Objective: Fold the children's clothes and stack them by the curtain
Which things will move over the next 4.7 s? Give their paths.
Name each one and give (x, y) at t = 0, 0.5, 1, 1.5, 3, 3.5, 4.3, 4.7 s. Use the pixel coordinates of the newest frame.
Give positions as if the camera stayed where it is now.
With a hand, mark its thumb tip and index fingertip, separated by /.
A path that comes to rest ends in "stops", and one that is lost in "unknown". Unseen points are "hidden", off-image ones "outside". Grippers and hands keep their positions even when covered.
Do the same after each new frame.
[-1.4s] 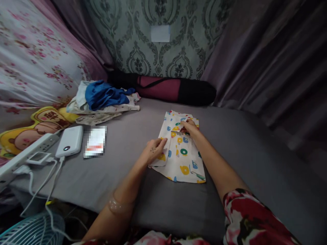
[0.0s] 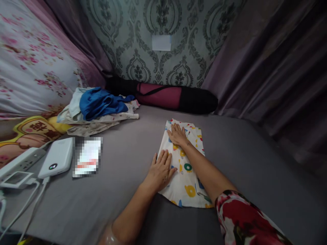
left hand: (176, 168)/(172, 155) (175, 169)/(172, 155) (152, 144)/(156, 146) (148, 143)/(151, 148) (170, 166)/(171, 156) stops
right hand: (168, 130)/(172, 125) (163, 128)/(165, 123) (159, 141)/(162, 133) (151, 169)/(153, 154) (176, 134)/(179, 128) (176, 132)/(178, 126) (168, 125)/(171, 120) (171, 125)/(176, 121)

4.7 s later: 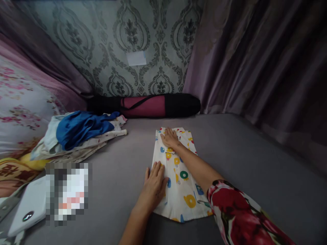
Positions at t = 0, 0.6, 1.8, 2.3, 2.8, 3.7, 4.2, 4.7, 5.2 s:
white child's shirt with colorful letters: (179, 174) (179, 173) (177, 169) (178, 170) (178, 171) (177, 159) (176, 156) stops
left hand: (165, 178)/(166, 166) (165, 178)/(165, 166) (168, 179)/(164, 166) (168, 193)/(168, 181) (158, 212)/(164, 201) (153, 177)/(154, 177) (151, 174)/(152, 167) (168, 180)/(170, 170) (166, 181)/(168, 171)
right hand: (161, 133)/(165, 129) (170, 132)/(176, 128) (169, 154)/(167, 145) (192, 185)/(184, 169) (211, 215)/(199, 202) (205, 178)/(198, 178) (204, 176)/(199, 166) (185, 184)/(176, 169) (185, 180)/(178, 165)

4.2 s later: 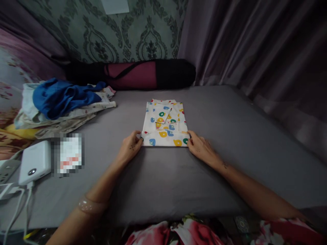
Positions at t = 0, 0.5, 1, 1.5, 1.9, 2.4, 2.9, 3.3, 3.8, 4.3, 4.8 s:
left hand: (142, 139)/(142, 134) (157, 143)/(159, 137) (155, 145)/(158, 138) (148, 144)/(152, 137) (144, 143)/(147, 136) (140, 141)/(143, 136) (138, 140)/(142, 136) (132, 139)/(136, 131) (138, 142)/(145, 134) (141, 144)/(148, 137) (152, 148)/(150, 137)
right hand: (190, 141)/(187, 133) (171, 146)/(164, 135) (172, 143)/(167, 132) (173, 141)/(175, 130) (162, 143)/(165, 131) (154, 143)/(157, 130) (146, 144)/(149, 132) (136, 146)/(138, 134) (153, 142)/(154, 130) (165, 139)/(166, 127) (175, 133)/(178, 123)

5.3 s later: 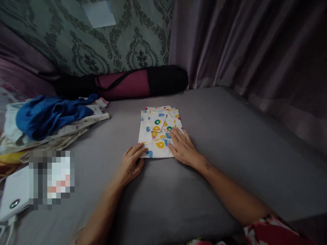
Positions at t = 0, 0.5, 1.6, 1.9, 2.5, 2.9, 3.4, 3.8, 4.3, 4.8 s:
white child's shirt with colorful letters: (161, 133) (162, 129) (166, 161) (165, 155) (165, 144) stops
left hand: (143, 157)/(148, 149) (143, 153)/(148, 148) (133, 189)/(144, 181) (135, 170)/(138, 171) (144, 133)/(144, 138) (143, 136)/(144, 136) (143, 137)/(141, 136) (158, 140)/(158, 132) (164, 143)/(161, 133) (157, 139)/(150, 131)
right hand: (168, 146)/(169, 133) (177, 148)/(166, 140) (206, 175)/(189, 180) (198, 163)/(192, 166) (185, 130)/(183, 131) (185, 130)/(185, 131) (185, 129)/(186, 131) (170, 136)/(168, 127) (166, 143)/(164, 132) (169, 139)/(173, 128)

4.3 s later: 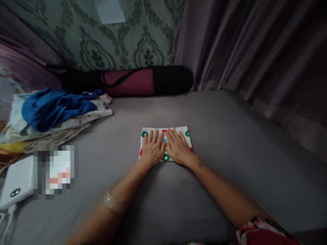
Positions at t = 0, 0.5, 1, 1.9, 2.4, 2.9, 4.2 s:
left hand: (165, 143)/(163, 133) (159, 138)/(152, 130) (156, 141)/(150, 131) (150, 144)/(149, 135) (149, 143)/(148, 135) (143, 139)/(147, 133) (132, 134)/(136, 130)
right hand: (167, 144)/(166, 132) (170, 139)/(175, 129) (177, 137)/(183, 128) (167, 137)/(171, 128) (157, 140)/(160, 130) (150, 141)/(154, 131) (136, 146)/(138, 134)

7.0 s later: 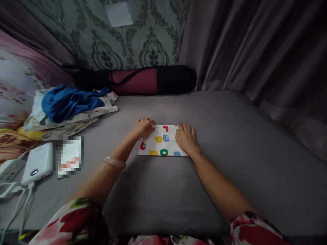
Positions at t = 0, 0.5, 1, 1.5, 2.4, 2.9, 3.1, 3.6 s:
white child's shirt with colorful letters: (166, 140) (165, 141) (166, 141) (167, 143) (164, 129) stops
left hand: (153, 128)/(154, 125) (154, 130)/(154, 126) (155, 130)/(156, 128) (153, 132)/(153, 128) (141, 143)/(154, 137) (156, 126)/(159, 121) (160, 125)/(161, 119) (158, 124)/(154, 117)
right hand: (178, 130)/(179, 125) (178, 130)/(179, 126) (179, 132)/(176, 120) (189, 135)/(184, 134) (188, 137)/(179, 140) (169, 125)/(166, 119) (163, 126)/(162, 118) (168, 124)/(171, 117)

